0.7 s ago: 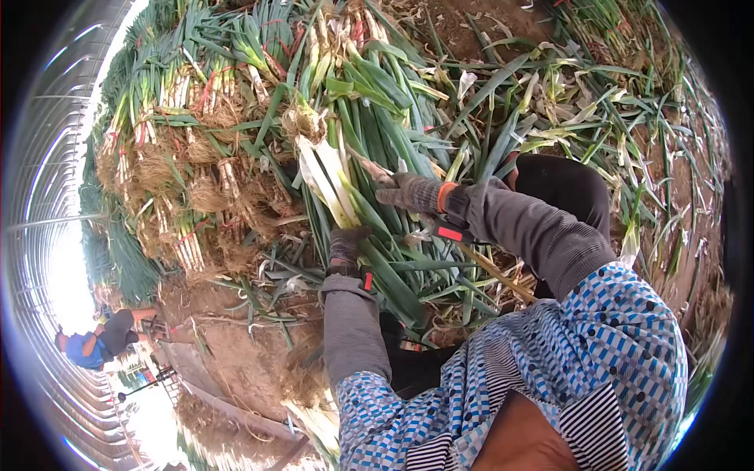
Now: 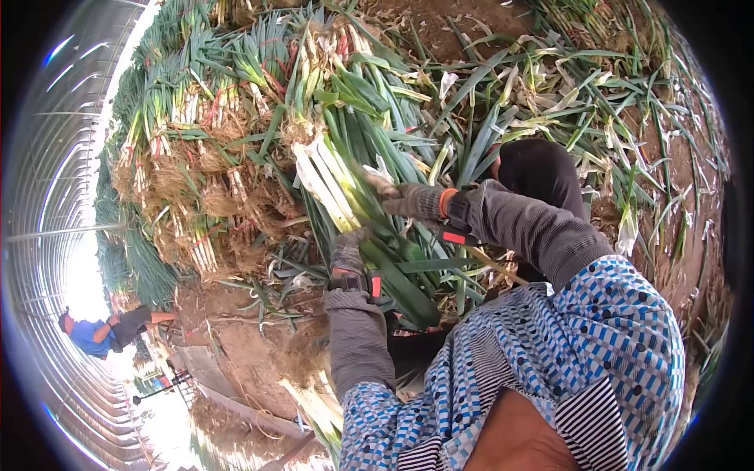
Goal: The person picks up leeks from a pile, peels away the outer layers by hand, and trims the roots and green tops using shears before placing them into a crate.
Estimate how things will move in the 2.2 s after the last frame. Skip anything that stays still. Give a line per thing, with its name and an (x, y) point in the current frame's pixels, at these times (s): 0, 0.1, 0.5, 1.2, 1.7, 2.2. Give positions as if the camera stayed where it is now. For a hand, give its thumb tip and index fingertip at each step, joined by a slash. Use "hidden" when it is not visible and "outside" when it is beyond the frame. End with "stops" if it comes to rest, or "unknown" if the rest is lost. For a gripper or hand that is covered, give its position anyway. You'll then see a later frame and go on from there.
bunch of peeled leeks: (351, 226) (352, 234) (355, 243) (334, 248) (327, 257) (318, 194)
single leek with green leaves: hidden hidden hidden (388, 175) (473, 163) (482, 187)
left hand: (365, 228)/(366, 227) (367, 236)/(367, 233) (372, 248)/(370, 240) (354, 244)/(348, 242) (365, 264)/(356, 239) (354, 187)/(340, 180)
right hand: (385, 208)/(393, 199) (404, 205)/(410, 196) (347, 195)/(361, 184) (369, 180)/(370, 164) (457, 105)/(447, 113) (456, 171)/(454, 175)

